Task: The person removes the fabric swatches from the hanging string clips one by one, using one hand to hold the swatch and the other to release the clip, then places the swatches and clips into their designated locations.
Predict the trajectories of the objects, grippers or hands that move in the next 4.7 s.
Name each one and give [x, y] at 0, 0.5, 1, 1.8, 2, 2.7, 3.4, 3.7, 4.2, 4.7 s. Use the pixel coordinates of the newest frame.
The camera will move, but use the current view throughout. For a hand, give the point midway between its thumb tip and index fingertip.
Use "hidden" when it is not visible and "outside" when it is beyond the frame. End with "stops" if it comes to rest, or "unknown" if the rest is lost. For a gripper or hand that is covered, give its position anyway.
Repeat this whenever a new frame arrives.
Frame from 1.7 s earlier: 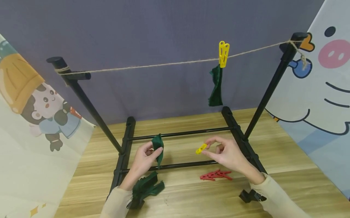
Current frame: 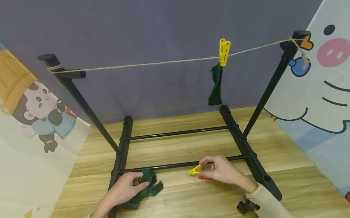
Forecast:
yellow clothespin: [195, 170] [195, 174] [194, 178] stops
left hand: [142, 187] [145, 189] [143, 186] [143, 170] [144, 167] [153, 160] [164, 151] [168, 146] [172, 139] [175, 138]
right hand: [200, 172] [201, 176] [202, 179] [201, 167] [202, 165] [201, 156] [196, 148] [196, 144] [196, 139] [195, 136]

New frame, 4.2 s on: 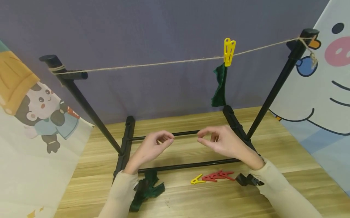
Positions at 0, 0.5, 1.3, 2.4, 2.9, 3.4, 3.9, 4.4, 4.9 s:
left hand: [175, 141] [178, 139] [185, 137] [195, 127] [198, 121] [202, 117] [207, 112] [209, 106] [213, 99]
right hand: [199, 140] [198, 137] [199, 133] [203, 125] [206, 118] [211, 109] [220, 96] [227, 80] [235, 57]

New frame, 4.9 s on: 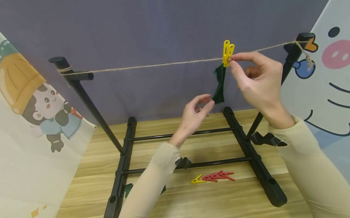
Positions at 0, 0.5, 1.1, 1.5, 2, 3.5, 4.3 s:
dark green fabric swatch: [219, 85] [221, 88] [224, 89] [224, 89] [220, 87] [211, 114] [210, 117]
yellow clothespin: [227, 53] [228, 55] [230, 55] [229, 56] [230, 56] [230, 65] [224, 84]
left hand: [213, 100] [219, 97] [226, 96] [226, 91] [223, 94] [215, 107] [211, 111]
right hand: [233, 60] [232, 46] [233, 44] [231, 49] [235, 49] [237, 63] [229, 82]

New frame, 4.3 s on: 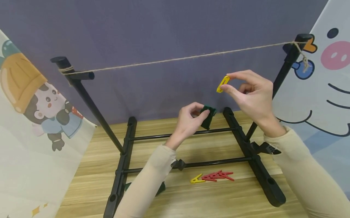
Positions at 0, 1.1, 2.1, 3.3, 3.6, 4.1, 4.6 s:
dark green fabric swatch: [208, 117] [198, 122] [195, 130] [178, 141] [175, 143] [170, 145] [165, 151]
yellow clothespin: [223, 84] [217, 102] [210, 118] [200, 136] [199, 142] [197, 150] [194, 158]
left hand: [210, 111] [199, 119] [197, 125] [180, 136] [177, 138] [171, 140] [166, 146]
right hand: [228, 82] [221, 100] [214, 116] [206, 138] [204, 144] [203, 153] [198, 161]

